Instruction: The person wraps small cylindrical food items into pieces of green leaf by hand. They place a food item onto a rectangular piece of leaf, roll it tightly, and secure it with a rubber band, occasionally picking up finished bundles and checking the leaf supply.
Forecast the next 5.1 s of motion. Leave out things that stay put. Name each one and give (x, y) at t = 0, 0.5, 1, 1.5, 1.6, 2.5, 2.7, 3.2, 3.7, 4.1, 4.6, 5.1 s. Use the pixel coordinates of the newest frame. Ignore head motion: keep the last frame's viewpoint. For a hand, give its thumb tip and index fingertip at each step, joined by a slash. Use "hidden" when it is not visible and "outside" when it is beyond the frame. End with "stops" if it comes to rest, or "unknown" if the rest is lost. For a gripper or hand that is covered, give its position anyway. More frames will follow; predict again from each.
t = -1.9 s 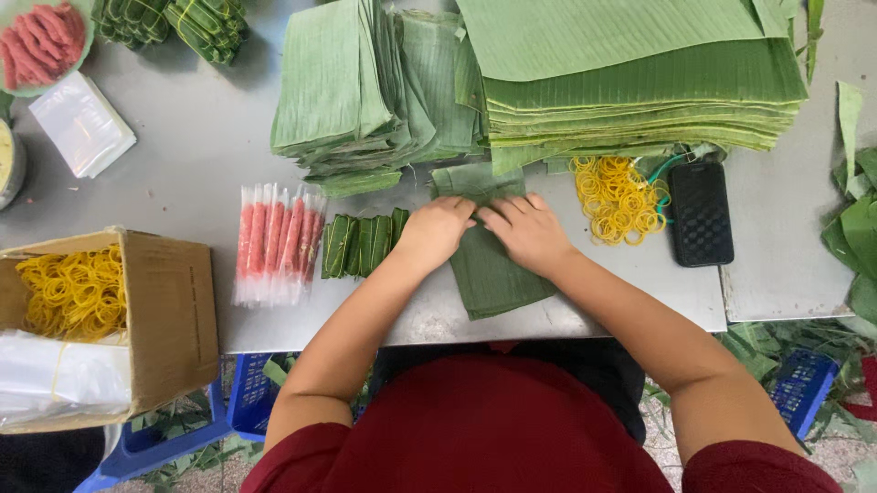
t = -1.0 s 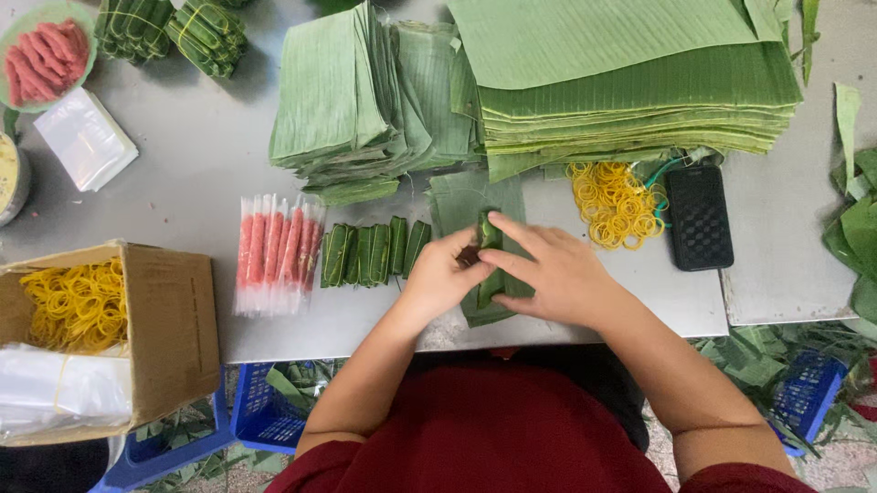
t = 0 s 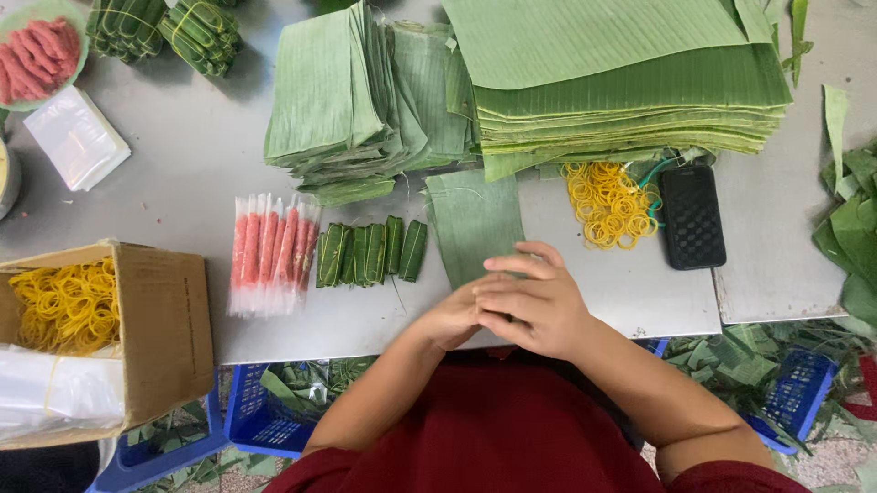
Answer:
green leaf-wrapped roll: (514, 288) (526, 302) (521, 281) (497, 277) (498, 271) (498, 269) (467, 243) (466, 255) (489, 254) (437, 318) (350, 253) (346, 252)
large pale banana leaf sheet: (603, 36) (603, 36) (603, 36) (603, 36) (603, 36) (603, 36) (603, 36) (603, 36) (603, 36) (603, 36) (607, 24) (497, 128)
yellow rubber band: hidden hidden hidden hidden (571, 216) (507, 253) (473, 258) (468, 255) (490, 257) hidden hidden hidden
left hand: (486, 310)/(521, 281) (512, 343)/(524, 265) (527, 317)/(508, 247) (510, 319)/(485, 239) (509, 314)/(489, 231) (497, 309)/(481, 227) (484, 284)/(459, 207) (495, 275)/(438, 221) (510, 298)/(482, 211) (432, 364)/(449, 266) (365, 293)/(361, 242) (432, 177)/(441, 166)
right hand: (482, 317)/(484, 302) (530, 269)/(516, 272) (522, 235)/(515, 234) (583, 186)/(589, 181) (559, 219)/(561, 213) (530, 241)/(527, 253) (497, 297)/(503, 299) (557, 256)/(511, 241) (501, 280)/(485, 259) (475, 261)/(469, 281) (511, 77)/(522, 76) (486, 263)/(491, 259)

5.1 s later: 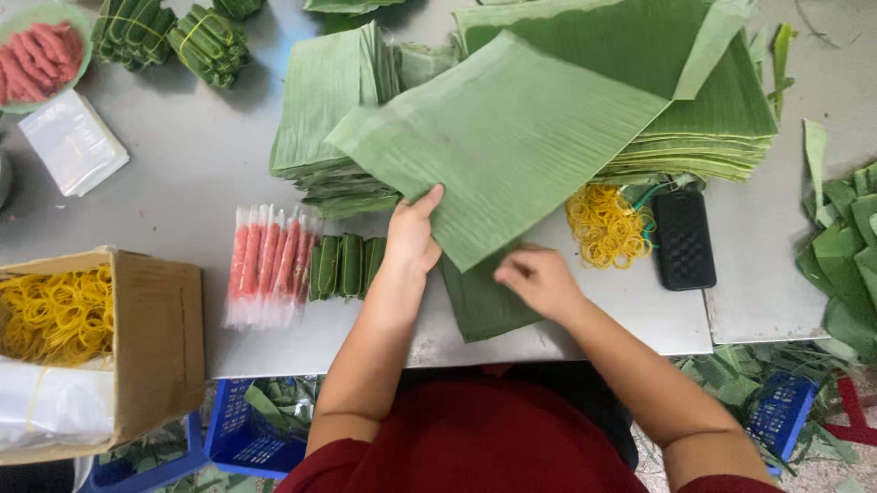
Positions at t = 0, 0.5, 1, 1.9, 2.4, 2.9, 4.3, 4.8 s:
large pale banana leaf sheet: (507, 144) (555, 144) (506, 185) (607, 105) (658, 92) stops
torn banana leaf strips: hidden (331, 188) (394, 179) (353, 204) (477, 245) (467, 299) (525, 247) (576, 226)
rectangular leaf wrapper: (322, 89) (322, 89) (322, 89) (322, 89) (322, 89) (322, 89) (426, 187) (519, 246)
left hand: (439, 188)/(447, 178) (321, 185)/(338, 165) (433, 202)/(435, 188) (319, 187)/(332, 172) (469, 284)/(486, 274) (466, 271)/(473, 276) (376, 203)/(385, 190) (462, 293)/(497, 252)
right hand: (490, 274)/(494, 270) (597, 213)/(594, 242) (530, 238)/(526, 245) (653, 177)/(638, 191) (513, 250)/(502, 197) (461, 295)/(461, 288) (541, 238)/(545, 229) (603, 243)/(606, 224)

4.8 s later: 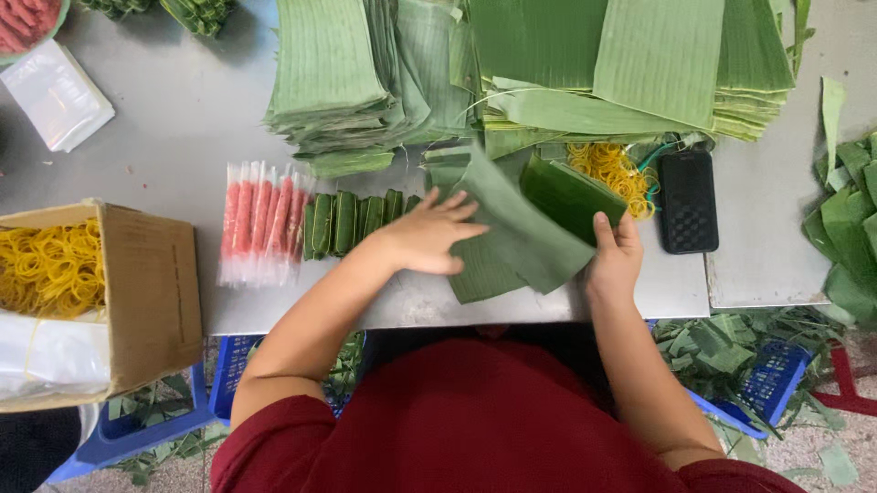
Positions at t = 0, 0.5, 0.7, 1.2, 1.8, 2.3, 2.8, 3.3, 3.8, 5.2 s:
torn banana leaf strips: (573, 199) (563, 194) (579, 174) (484, 240) (486, 219) (486, 219) (482, 213) (483, 213) (482, 210) hidden
rectangular leaf wrapper: (514, 219) (474, 206) (474, 210) (465, 177) (465, 177) (465, 177) (465, 177) (465, 177) (465, 177) (476, 252)
pink sausage in plastic sleeve: (303, 223) (303, 223) (303, 223) (299, 205) (466, 240) (486, 249) hidden hidden hidden hidden
left hand: (454, 267)/(491, 225) (496, 271)/(508, 233) (495, 301)/(507, 267) (291, 197)/(272, 193) (447, 233)/(458, 226) (461, 240)/(452, 252) (478, 244)/(475, 222) (478, 239)/(476, 225) (478, 223)/(473, 212) (472, 298)/(482, 265)
right hand: (599, 216)/(603, 197) (590, 231)/(602, 207) (585, 231)/(587, 199) (485, 271)/(468, 249) (504, 253)/(499, 251) (509, 249)/(517, 248) (496, 241)/(491, 225) (492, 242)/(488, 225) (493, 222)/(487, 208) (508, 293)/(480, 244)

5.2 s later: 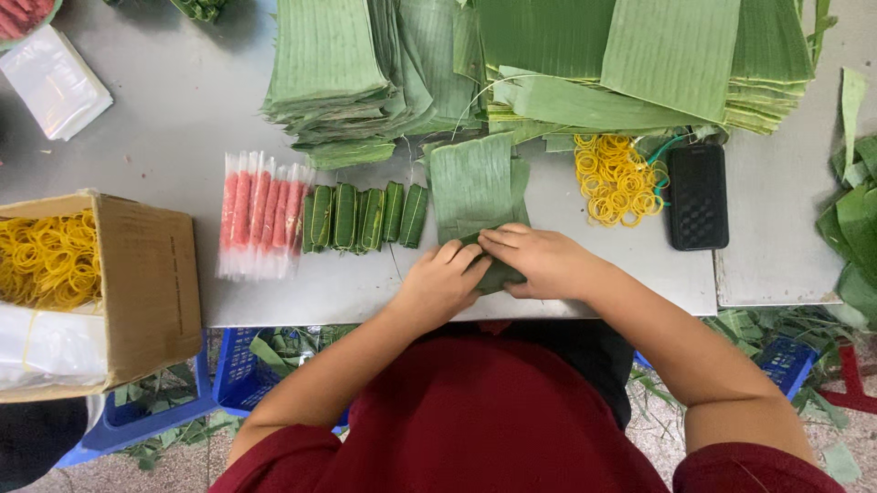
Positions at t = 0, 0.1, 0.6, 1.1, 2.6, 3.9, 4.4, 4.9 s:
rectangular leaf wrapper: (480, 246) (480, 247) (476, 229) (494, 226) (489, 261) (519, 270) (533, 264) (492, 269)
left hand: (475, 293)/(486, 260) (475, 289)/(484, 260) (474, 227)/(469, 224) (487, 236)/(486, 224) (499, 269)/(494, 234) (515, 312)/(513, 237) (522, 308)/(530, 229) (503, 311)/(492, 237)
right hand: (512, 289)/(484, 239) (511, 286)/(485, 239) (489, 256)/(486, 232) (503, 245)/(502, 224) (492, 309)/(486, 254) (537, 253)/(535, 230) (538, 234)/(529, 237) (620, 196)/(630, 189)

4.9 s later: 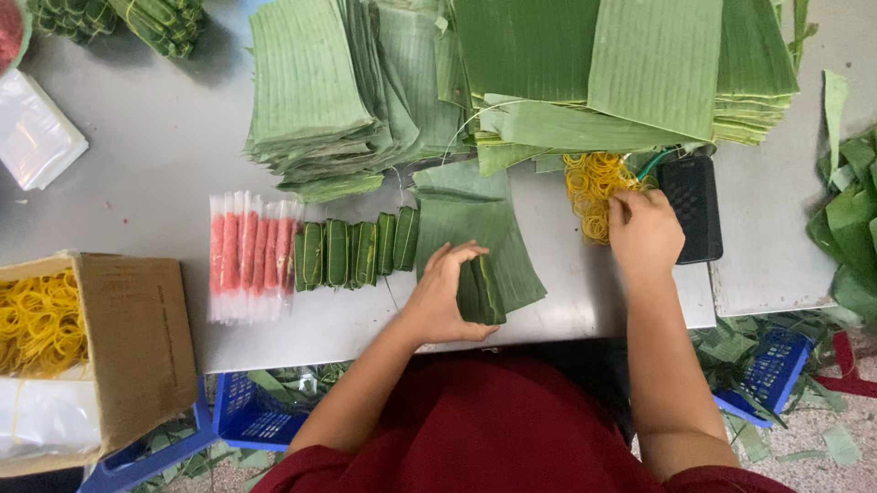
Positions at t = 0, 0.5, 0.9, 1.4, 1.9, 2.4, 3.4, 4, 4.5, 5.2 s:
large pale banana leaf sheet: (654, 59) (654, 59) (654, 59) (654, 59) (654, 59) (654, 59) (654, 59) (428, 194) (387, 195) (340, 240)
rectangular leaf wrapper: (481, 289) (517, 267) (512, 262) (495, 262) (484, 240) (488, 269) (365, 254) (356, 248) stops
yellow rubber band: hidden (633, 192) (639, 194) (514, 260) (485, 252) (497, 260) hidden hidden hidden hidden
left hand: (494, 327)/(480, 252) (528, 309)/(505, 230) (519, 305)/(507, 230) (492, 304)/(503, 226) (494, 278)/(481, 214) (511, 289)/(472, 234) (376, 292)/(353, 222) (404, 211)/(407, 193) (334, 194)/(347, 179) (344, 214)/(374, 207)
right hand: (608, 201)/(618, 193) (633, 197)/(643, 194) (643, 196)/(655, 205) (537, 231)/(529, 244) (494, 288)/(504, 287) (509, 260)/(498, 219) (604, 128)/(613, 98) (473, 314)/(480, 296) (559, 246)/(549, 279) (558, 209)/(540, 238)

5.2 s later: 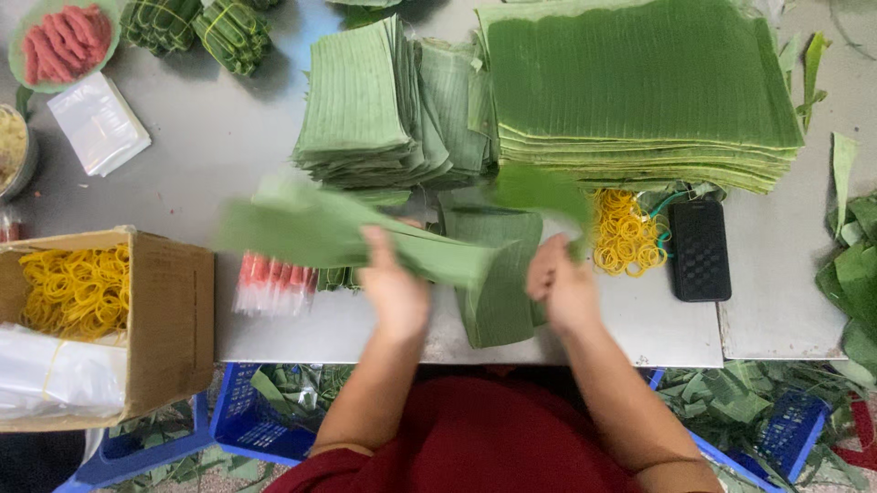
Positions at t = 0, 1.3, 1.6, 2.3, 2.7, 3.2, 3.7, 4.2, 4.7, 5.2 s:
large pale banana leaf sheet: (370, 236) (438, 218) (373, 187) (529, 245) (548, 228) (550, 255) (502, 322) (500, 264) stops
pink sausage in plastic sleeve: (247, 271) (247, 271) (247, 271) (247, 271) (247, 271) (247, 271) (247, 271) (247, 271) (254, 237) (257, 224)
left hand: (368, 224)/(396, 220) (407, 198)/(429, 189) (386, 193)/(391, 179) (520, 258)/(513, 207) (530, 311)/(541, 282) (512, 307)/(523, 282) (505, 301)/(508, 304) (419, 281)/(412, 254) (267, 238)/(249, 238) (272, 224)/(252, 206)
right hand: (566, 233)/(549, 259) (538, 289)/(544, 306) (564, 271)/(566, 268) (545, 251)/(533, 233) (552, 207)/(547, 197) (578, 212)/(582, 189) (505, 285)/(516, 264) (518, 277)/(513, 253) (489, 325)/(475, 301) (478, 328)/(476, 297)

